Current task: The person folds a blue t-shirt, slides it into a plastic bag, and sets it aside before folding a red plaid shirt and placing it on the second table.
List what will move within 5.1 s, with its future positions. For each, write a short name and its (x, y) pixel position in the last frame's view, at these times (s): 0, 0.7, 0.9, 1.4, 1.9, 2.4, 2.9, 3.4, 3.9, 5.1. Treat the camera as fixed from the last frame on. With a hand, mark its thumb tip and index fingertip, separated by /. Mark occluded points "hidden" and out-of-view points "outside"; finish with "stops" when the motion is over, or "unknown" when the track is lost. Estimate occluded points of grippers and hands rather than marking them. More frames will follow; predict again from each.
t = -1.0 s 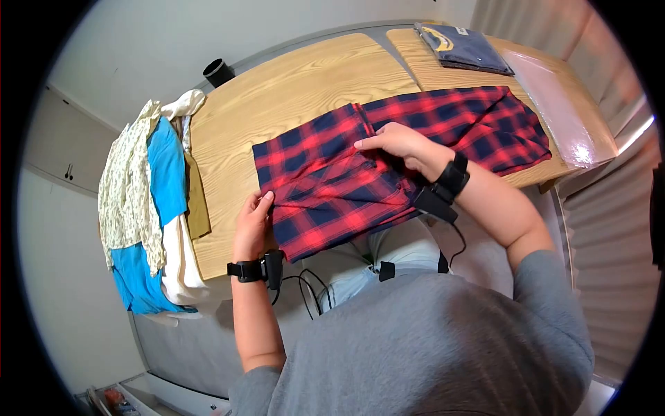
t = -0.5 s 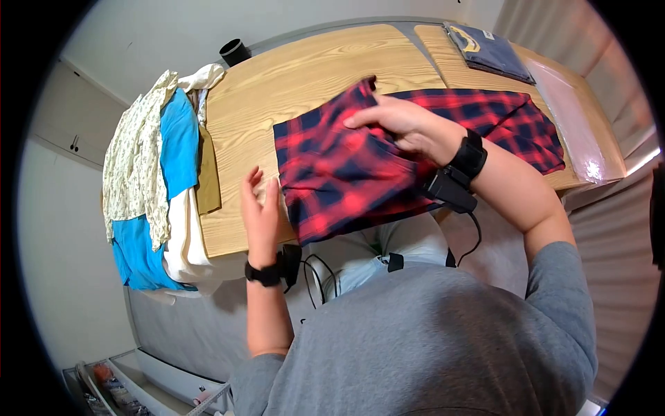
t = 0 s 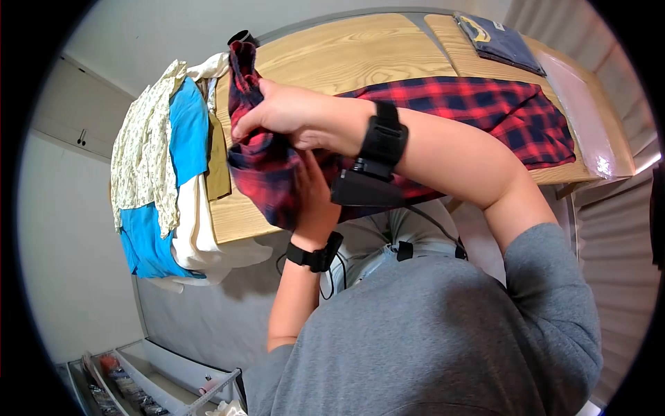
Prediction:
red and navy plaid shirt: (405, 135) (415, 138) (411, 137) (406, 144) (403, 137) (404, 137) (404, 137) (404, 137) (403, 135) (481, 122)
left hand: (340, 180)/(319, 151) (326, 179)/(316, 165) (324, 180)/(312, 165) (323, 182)/(314, 171) (322, 180)/(313, 166) (322, 183)/(313, 171) (324, 184)/(314, 172) (322, 182)/(311, 164) (315, 191)/(312, 154) (456, 118)/(452, 93)
right hand: (239, 129)/(246, 94) (350, 140)/(349, 118) (346, 139)/(348, 117) (339, 99)/(348, 98) (342, 133)/(348, 122) (340, 134)/(351, 126) (337, 142)/(343, 131) (332, 145)/(323, 122) unknown

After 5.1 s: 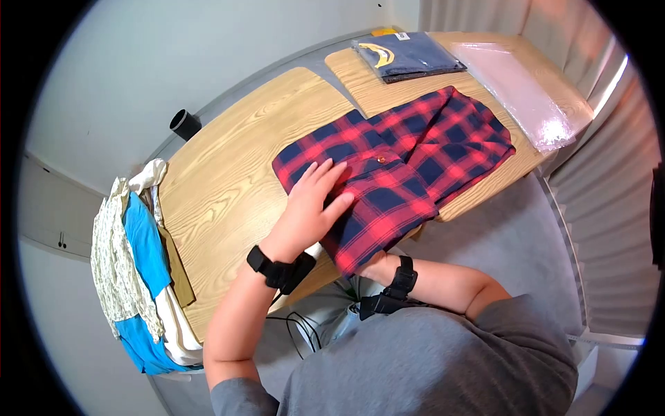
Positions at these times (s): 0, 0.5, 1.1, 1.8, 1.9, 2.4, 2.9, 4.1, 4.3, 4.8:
red and navy plaid shirt: (393, 168) (393, 172) (393, 174) (353, 193) (354, 192) (422, 144) (420, 147) (410, 148) (403, 146) (397, 111)
left hand: (349, 192)/(342, 162) (368, 210)/(361, 172) (312, 185)/(311, 166) (255, 186)/(269, 180) (264, 158)/(279, 152) (422, 161)/(421, 132) (411, 160)/(405, 126) (337, 124)/(332, 118) (341, 143)/(347, 144) (390, 158)/(379, 117)
right hand: (349, 215)/(331, 206) (406, 260)/(400, 258) (417, 208)/(415, 180) (377, 251)/(357, 215) (374, 251)/(359, 212) (425, 183)/(412, 174) (465, 151)/(452, 144) (461, 166)/(459, 158) (449, 159)/(459, 126) (438, 163)/(452, 124)

